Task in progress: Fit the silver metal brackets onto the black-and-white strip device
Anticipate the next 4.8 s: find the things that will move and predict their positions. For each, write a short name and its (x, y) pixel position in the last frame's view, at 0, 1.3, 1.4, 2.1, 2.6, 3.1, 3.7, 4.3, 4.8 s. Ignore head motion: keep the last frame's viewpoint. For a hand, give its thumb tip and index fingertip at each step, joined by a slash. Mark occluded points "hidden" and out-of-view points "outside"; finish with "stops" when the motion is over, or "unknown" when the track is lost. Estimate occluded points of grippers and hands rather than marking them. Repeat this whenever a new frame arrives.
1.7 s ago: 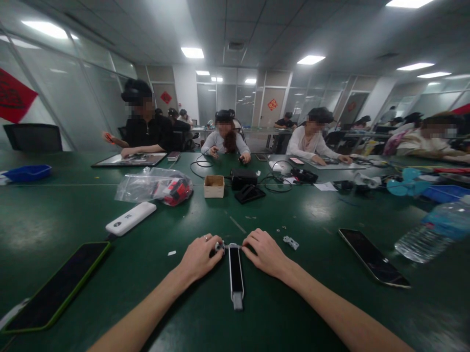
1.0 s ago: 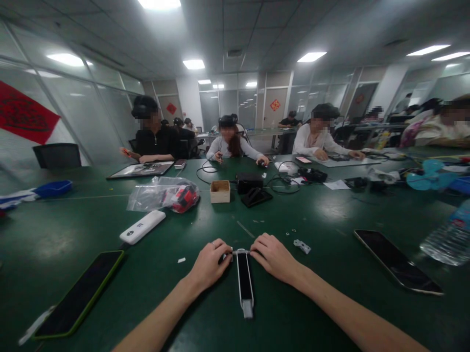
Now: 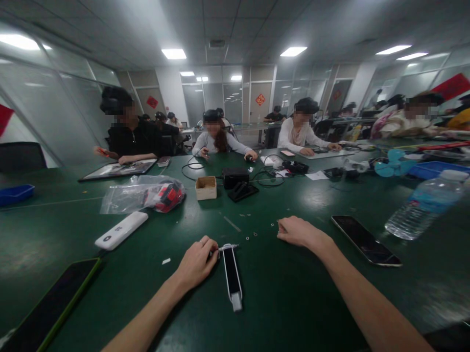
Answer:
silver metal bracket: (282, 232) (239, 248) stops
right hand: (282, 234)/(283, 236) (240, 247)/(239, 249) (239, 246)/(238, 248) (241, 250)/(238, 247) (240, 251)/(236, 248) (252, 231)/(247, 228) (256, 235)/(253, 236) (249, 240)/(245, 242) (239, 245)/(236, 245)

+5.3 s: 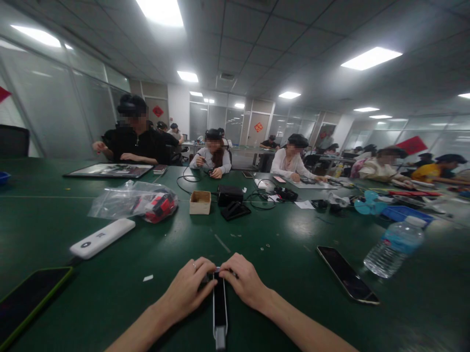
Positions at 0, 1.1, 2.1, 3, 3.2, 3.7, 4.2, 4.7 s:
left hand: (212, 279)/(216, 274) (205, 268)/(210, 265) (204, 265)/(206, 267) (203, 267)/(209, 266) (203, 269)/(209, 271) (205, 273)/(210, 273) stops
right hand: (220, 272)/(219, 276) (249, 247)/(246, 246) (267, 247)/(265, 249) (236, 264)/(231, 267) (233, 265)/(228, 268) (231, 265)/(228, 268) stops

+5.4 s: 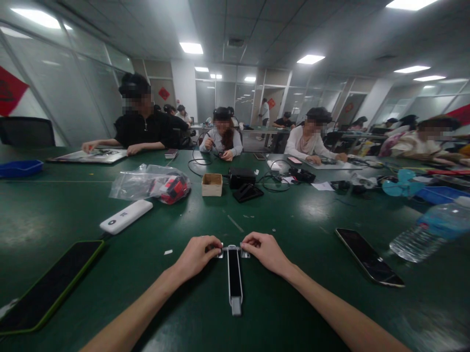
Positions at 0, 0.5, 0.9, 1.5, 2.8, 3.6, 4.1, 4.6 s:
right hand: (243, 245)/(242, 246) (245, 249)/(242, 248) (244, 247)/(241, 248) (245, 250)/(241, 247) (274, 229)/(270, 227) (247, 250)/(247, 247) stops

